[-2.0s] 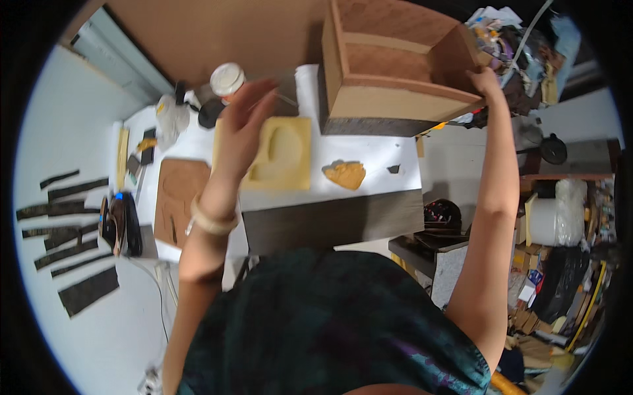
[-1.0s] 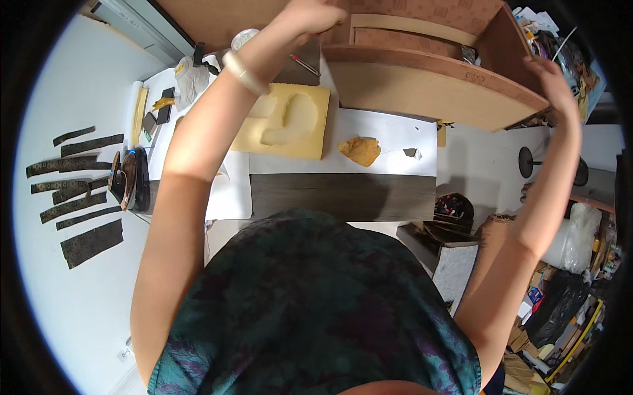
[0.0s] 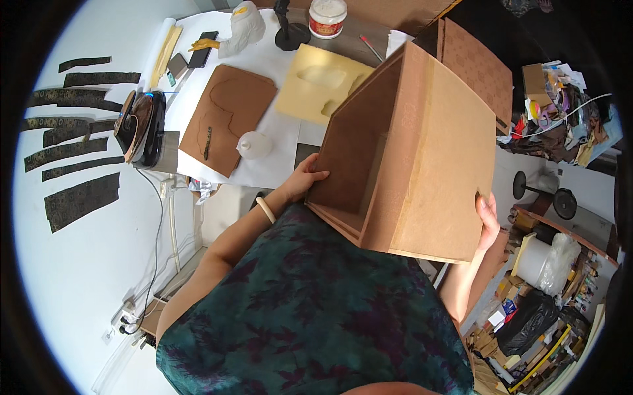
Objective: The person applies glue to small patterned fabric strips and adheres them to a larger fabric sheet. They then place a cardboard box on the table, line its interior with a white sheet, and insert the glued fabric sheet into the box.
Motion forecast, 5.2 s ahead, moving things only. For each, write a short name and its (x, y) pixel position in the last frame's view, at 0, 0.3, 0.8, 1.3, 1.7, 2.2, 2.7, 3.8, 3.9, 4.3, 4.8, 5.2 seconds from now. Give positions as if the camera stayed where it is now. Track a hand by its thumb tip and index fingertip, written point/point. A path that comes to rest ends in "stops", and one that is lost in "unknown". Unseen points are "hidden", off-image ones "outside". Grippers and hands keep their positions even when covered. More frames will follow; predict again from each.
open-ended cardboard box with brown lining: (405, 158) (400, 177) (398, 186) (354, 194) (307, 183) (286, 161) (271, 141) (279, 158) (276, 158) (294, 172) (318, 159) (318, 160)
translucent white spray bottle: (253, 145) (253, 145) (250, 140) (162, 108) stops
left hand: (329, 171)/(331, 156) (318, 171)/(316, 157) (261, 148)/(239, 131) (177, 108)/(156, 112) (202, 123)/(206, 121) (219, 134)/(242, 132) (251, 129)/(267, 134) (238, 134)/(250, 127) (227, 134)/(241, 128) (218, 141)/(231, 139) (259, 133)/(270, 137) (258, 148)/(266, 134)
right hand: (487, 200)/(470, 174) (473, 232)/(470, 205) (468, 232)/(466, 206) (410, 245)/(407, 218) (339, 227)/(343, 198) (329, 167)/(323, 159) (296, 167)/(304, 159) (318, 178)/(329, 178) (318, 178)/(328, 179) (364, 203)/(366, 204) (379, 189)/(383, 196) (377, 187)/(381, 191)

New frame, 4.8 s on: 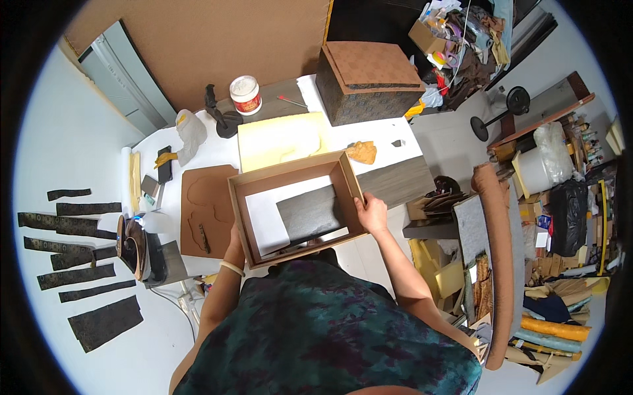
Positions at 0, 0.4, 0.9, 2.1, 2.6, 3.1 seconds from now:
open-ended cardboard box with brown lining: (297, 207) (296, 206) (296, 192) stops
left hand: (241, 214)/(252, 214) (245, 221)/(246, 208) (248, 207)/(244, 188) (254, 218)/(247, 211) (257, 216)/(257, 210) (247, 219)/(227, 204)
right hand: (355, 199)/(363, 203) (353, 198)/(359, 200) (354, 180)/(361, 185) (352, 188)/(349, 175) (350, 189)/(347, 183) (299, 213)/(286, 192)

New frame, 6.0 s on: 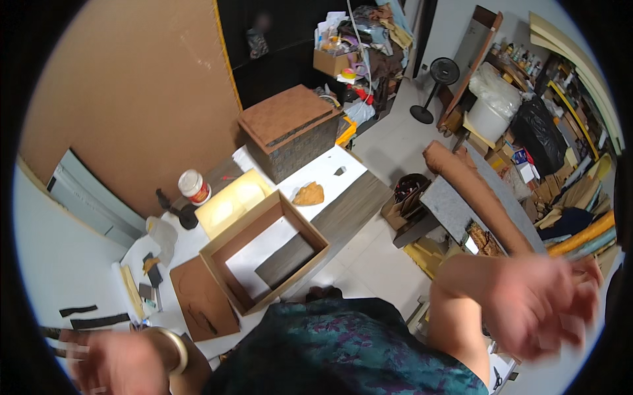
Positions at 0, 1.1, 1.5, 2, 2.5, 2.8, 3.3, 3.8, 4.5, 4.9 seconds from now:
left hand: (120, 360)/(80, 341) (218, 289)/(208, 277) (222, 295)/(222, 287) (235, 269)/(218, 256) (302, 238)/(281, 209) (303, 238)/(280, 210) (220, 286)/(210, 286) (222, 286)/(222, 293) (305, 241)/(284, 212) (312, 243)/(285, 212)
right hand: (545, 306)/(562, 279) (252, 293)/(241, 284) (238, 301)/(232, 300) (264, 244)/(256, 230) (299, 223)/(304, 222) (298, 222)/(303, 220) (238, 289)/(218, 267) (245, 297)/(221, 274) (302, 225)/(309, 221) (302, 224)/(308, 223)

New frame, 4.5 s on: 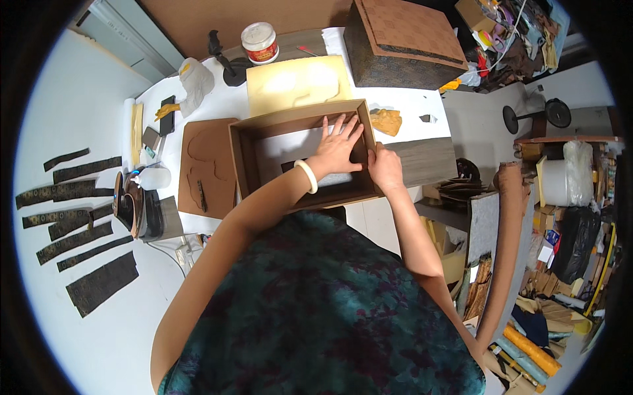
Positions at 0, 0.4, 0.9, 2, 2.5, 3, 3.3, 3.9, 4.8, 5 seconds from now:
left hand: (360, 169)/(358, 125) (365, 175)/(358, 125) (243, 165)/(229, 162) (277, 166)/(266, 143) (363, 172)/(355, 126) (366, 169)/(355, 126) (257, 159)/(226, 136) (245, 175)/(240, 183) (369, 177)/(363, 135) (369, 179)/(360, 136)
right hand: (369, 152)/(377, 152) (371, 151)/(376, 155) (264, 188)/(257, 149) (364, 147)/(381, 131) (373, 162)/(377, 159) (375, 163)/(374, 160) (355, 152)/(367, 133) (263, 193)/(258, 187) (375, 158)/(376, 154) (376, 159)/(376, 149)

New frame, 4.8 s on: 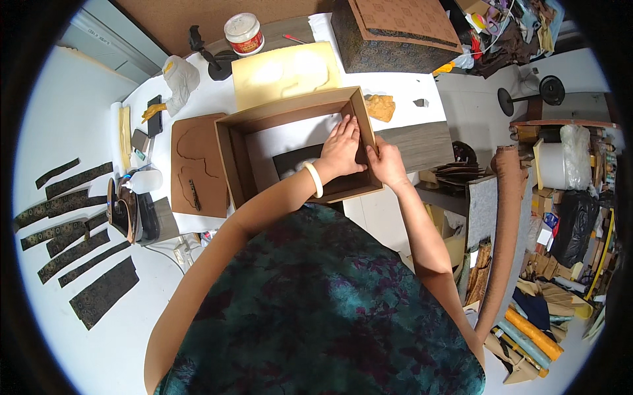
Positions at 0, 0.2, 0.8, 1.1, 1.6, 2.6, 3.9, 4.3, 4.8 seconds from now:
open-ended cardboard box with brown lining: (297, 148) (297, 150) (300, 154) (300, 154) (298, 158) (297, 157) (300, 156) (298, 158) (301, 161)
left hand: (363, 166)/(356, 123) (364, 169)/(353, 125) (235, 174)/(231, 186) (234, 174)/(229, 184) (236, 172)/(225, 168) (314, 211)/(308, 201) (333, 210)/(332, 203) (250, 172)/(231, 175) (227, 185)/(221, 194)
right hand: (369, 147)/(370, 142) (370, 147)/(369, 137) (254, 200)/(239, 161) (254, 202)/(242, 162) (306, 166)/(304, 135) (305, 199)/(294, 193) (355, 171)/(345, 141) (373, 149)/(386, 135) (384, 157)/(390, 163)

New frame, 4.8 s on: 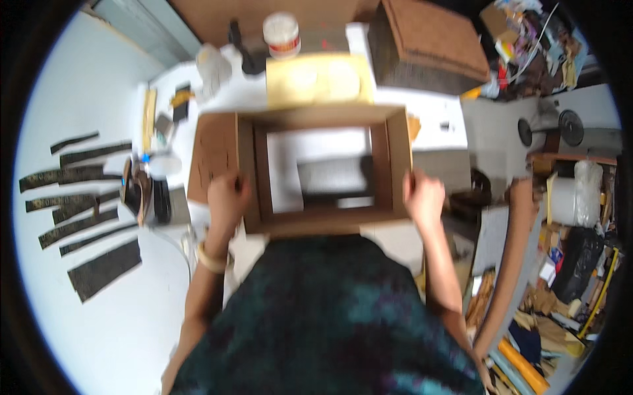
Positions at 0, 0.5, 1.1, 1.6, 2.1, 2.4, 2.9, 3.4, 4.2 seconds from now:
open-ended cardboard box with brown lining: (324, 170) (317, 189) (289, 155) (240, 116) (249, 134) (296, 136) (328, 153) (312, 137) (334, 160)
left hand: (248, 182)/(240, 191) (237, 187)/(229, 197) (217, 149)/(201, 161) (134, 47)/(118, 62) (151, 87)/(165, 83) (231, 168)/(237, 152) (256, 175)/(262, 157) (201, 67)/(242, 78) (257, 189)/(260, 137)
right hand: (405, 176)/(410, 183) (405, 177)/(410, 185) (413, 115)/(401, 128) (347, 93)/(324, 96) (335, 165)/(323, 139) (358, 163)/(349, 144) (395, 179)/(386, 167) (370, 205)/(372, 200) (415, 178)/(412, 164)

